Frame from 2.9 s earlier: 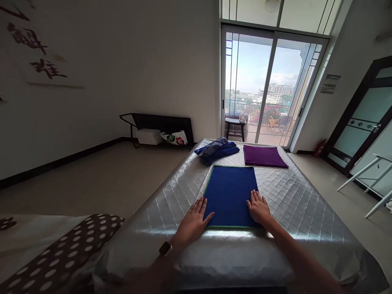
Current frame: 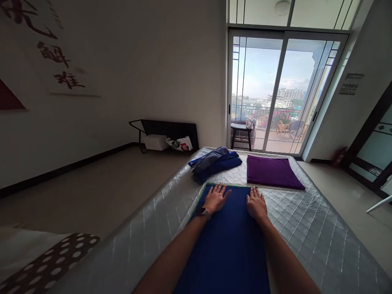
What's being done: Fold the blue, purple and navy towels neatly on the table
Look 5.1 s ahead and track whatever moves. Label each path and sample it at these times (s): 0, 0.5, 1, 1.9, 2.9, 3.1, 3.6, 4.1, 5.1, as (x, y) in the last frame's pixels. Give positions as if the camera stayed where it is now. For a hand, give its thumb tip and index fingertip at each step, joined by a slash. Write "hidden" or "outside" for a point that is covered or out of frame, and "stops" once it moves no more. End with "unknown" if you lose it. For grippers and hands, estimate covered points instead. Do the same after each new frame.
left hand: (229, 192)/(225, 185) (220, 189)/(215, 182) (219, 190)/(215, 182) (221, 192)/(216, 185) (218, 192)/(212, 184) stops

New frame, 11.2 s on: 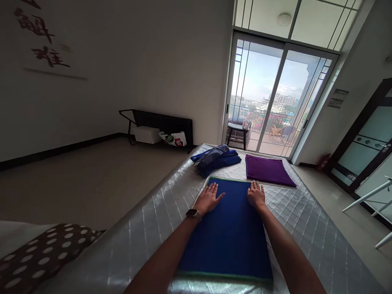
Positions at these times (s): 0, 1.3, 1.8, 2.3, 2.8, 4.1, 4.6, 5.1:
left hand: (223, 192)/(217, 185) (230, 205)/(227, 195) (219, 204)/(212, 193) (239, 214)/(236, 202) (211, 222)/(206, 207) (207, 237)/(202, 218) (204, 240)/(198, 220) (206, 236)/(200, 219)
right hand: (249, 188)/(251, 181) (247, 201)/(250, 193) (248, 208)/(252, 199) stops

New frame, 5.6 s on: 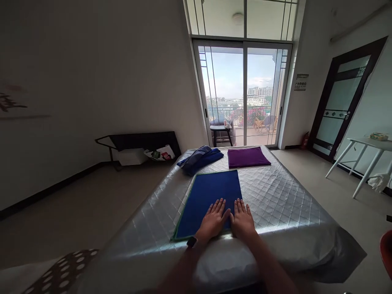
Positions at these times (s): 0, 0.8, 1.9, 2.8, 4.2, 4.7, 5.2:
left hand: (225, 212)/(226, 202) (197, 218)/(190, 207) (230, 194)/(229, 186) (205, 195)/(197, 189) (205, 188)/(197, 184) (206, 190)/(199, 185) (203, 192)/(196, 187)
right hand: (230, 212)/(234, 200) (232, 202)/(236, 193) (231, 197)/(234, 189) (230, 186)/(234, 180) (231, 187)/(234, 181) (230, 175)/(233, 170) (229, 176)/(233, 171)

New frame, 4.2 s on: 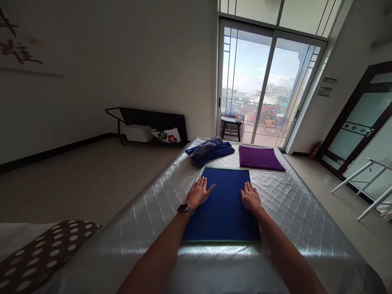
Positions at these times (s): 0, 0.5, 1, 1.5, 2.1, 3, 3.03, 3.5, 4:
left hand: (213, 185)/(205, 178) (214, 186)/(206, 179) (211, 188)/(203, 181) (238, 183)/(237, 177) (217, 175)/(212, 169) (215, 175)/(212, 168) (215, 174)/(211, 168) (213, 172)/(207, 167) unknown
right hand: (241, 190)/(245, 182) (241, 175)/(245, 170) stops

